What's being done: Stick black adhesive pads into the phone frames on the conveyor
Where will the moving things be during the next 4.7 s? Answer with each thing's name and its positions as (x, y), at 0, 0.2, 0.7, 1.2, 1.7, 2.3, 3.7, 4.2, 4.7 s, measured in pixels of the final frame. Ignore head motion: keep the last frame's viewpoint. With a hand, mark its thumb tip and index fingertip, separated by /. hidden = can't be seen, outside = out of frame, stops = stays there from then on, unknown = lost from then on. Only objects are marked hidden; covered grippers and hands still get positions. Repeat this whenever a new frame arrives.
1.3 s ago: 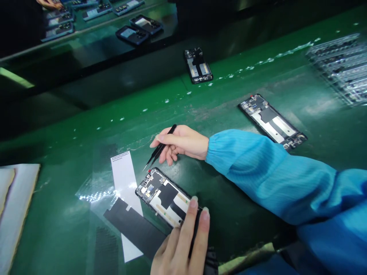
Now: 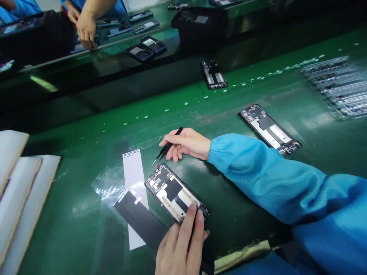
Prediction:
black tweezers: (169, 145) (168, 146) (168, 146) (169, 146) (185, 144) hidden hidden hidden (119, 156)
black and silver phone frame: (177, 196) (177, 196) (177, 196) (177, 196) (177, 196) (173, 196) (185, 81) stops
black and silver phone frame: (213, 74) (213, 74) (213, 74) (213, 74) (213, 74) (213, 74) hidden (180, 177) (167, 186)
right hand: (163, 138)/(163, 147) (163, 138)/(163, 146) (163, 138)/(163, 146) (163, 138)/(163, 147) (173, 146)/(171, 154) (178, 182)/(187, 183) unknown

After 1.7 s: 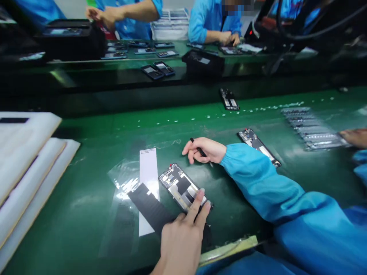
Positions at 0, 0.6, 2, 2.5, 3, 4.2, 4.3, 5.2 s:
black tweezers: (198, 148) hidden hidden hidden (150, 148) hidden hidden (127, 193)
black plastic phone part: hidden hidden hidden hidden (113, 217) (89, 222) (92, 222) (95, 219)
black and silver phone frame: (185, 189) (182, 192) (199, 102) stops
black and silver phone frame: (229, 99) (229, 99) hidden (187, 177) (178, 181) stops
left hand: (189, 222)/(206, 205) (193, 242)/(200, 217) unknown
right hand: (188, 149)/(185, 155) (187, 180)/(195, 182) unknown

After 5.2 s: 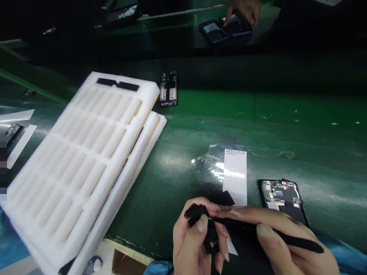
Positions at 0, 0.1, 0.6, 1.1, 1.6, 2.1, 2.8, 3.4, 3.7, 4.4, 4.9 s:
black tweezers: (265, 232) (276, 246) (276, 143) (278, 149) (250, 135) (246, 139) (264, 148) (261, 158) (263, 161) (272, 149) (275, 152)
black plastic phone part: (204, 226) (199, 225) (233, 181) (234, 176) hidden hidden (213, 166) (218, 167) (219, 170) (233, 178) (233, 177)
left hand: (201, 215)/(215, 214) (194, 210)/(204, 203) (212, 178)/(232, 159) (214, 177)/(234, 157) (191, 173)/(211, 152) (193, 173)/(212, 152) (216, 164)/(220, 158) (223, 172)/(233, 167) (223, 170)/(230, 164) (214, 173)/(234, 158) (215, 176)/(233, 158)
right hand: (253, 233)/(233, 218) (285, 238)/(250, 214) (275, 135)/(260, 147) (273, 147)/(264, 150) (247, 128)/(241, 148) (242, 134)/(234, 143) (262, 137)/(246, 154) (261, 151)/(246, 159) (260, 161)/(247, 164) (271, 147)/(261, 149) (270, 153)/(259, 150)

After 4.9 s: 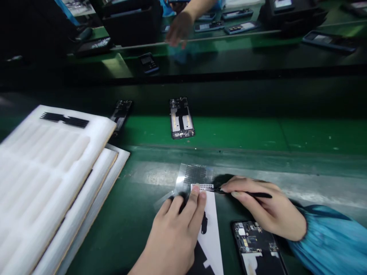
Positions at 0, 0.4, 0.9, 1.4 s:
black tweezers: (240, 193) (237, 191) (241, 188) (284, 226)
black plastic phone part: (204, 223) (203, 223) (202, 219) (182, 218)
left hand: (184, 223)/(204, 195) (184, 222)/(204, 195) (181, 219)/(203, 194) (187, 215)/(188, 198)
right hand: (236, 193)/(223, 192) (233, 189)/(222, 192) (236, 178)/(224, 193) (278, 221)/(263, 235)

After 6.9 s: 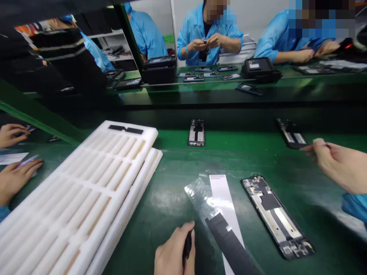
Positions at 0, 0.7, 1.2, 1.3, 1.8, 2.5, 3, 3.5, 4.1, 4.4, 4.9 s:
black tweezers: hidden (228, 209) (272, 239) (263, 234) (261, 234) (233, 222) (228, 225) (228, 224) (250, 240) (250, 240) (255, 242)
black plastic phone part: (187, 246) (200, 253) (212, 259) (218, 260) (219, 257) (188, 274) hidden hidden (209, 263) (217, 263) (218, 259)
left hand: (190, 237)/(194, 225) (192, 251)/(211, 229) (197, 244)/(215, 234) (204, 240)/(227, 237) (212, 239)/(227, 234) (177, 256)/(187, 230) (187, 264)/(204, 239) (185, 267)/(204, 239) (213, 263)/(217, 246) (221, 263)/(227, 246) (222, 259)/(229, 240)
right hand: (307, 140)/(302, 155) (225, 206)/(222, 213) (265, 228)/(252, 233) (255, 227)/(244, 234) (254, 226)/(243, 234) (229, 215)/(224, 226) (224, 221)/(221, 230) (224, 220)/(224, 234) (245, 228)/(234, 237) (247, 231)/(235, 235) (251, 237)/(237, 232)

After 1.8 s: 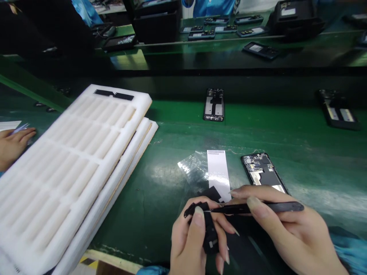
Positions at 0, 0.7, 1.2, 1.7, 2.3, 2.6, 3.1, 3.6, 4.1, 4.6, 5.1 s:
black tweezers: (253, 209) (224, 195) (219, 197) (219, 196) (240, 214) (240, 214) (245, 215) (249, 138) (246, 139) (246, 146) (247, 145)
black plastic phone part: (204, 225) (173, 236) hidden hidden (193, 229) (202, 230) (203, 227) (202, 200) (214, 171) stops
left hand: (199, 209)/(216, 206) (164, 220)/(175, 199) (175, 225)/(194, 207) (173, 227)/(194, 207) (197, 229)/(204, 215) (205, 230)/(214, 216) (207, 227)/(217, 212) (208, 203)/(213, 187) (197, 169)/(214, 156) (197, 168)/(216, 155) (198, 166)/(215, 155)
right hand: (247, 201)/(233, 207) (222, 188)/(214, 198) (215, 194)/(211, 201) (215, 193)/(213, 205) (237, 202)/(223, 209) (238, 205)/(225, 208) (242, 210)/(227, 206) (252, 128)/(246, 139) (242, 135)/(241, 151) (243, 145)/(235, 147) (243, 144)/(233, 145)

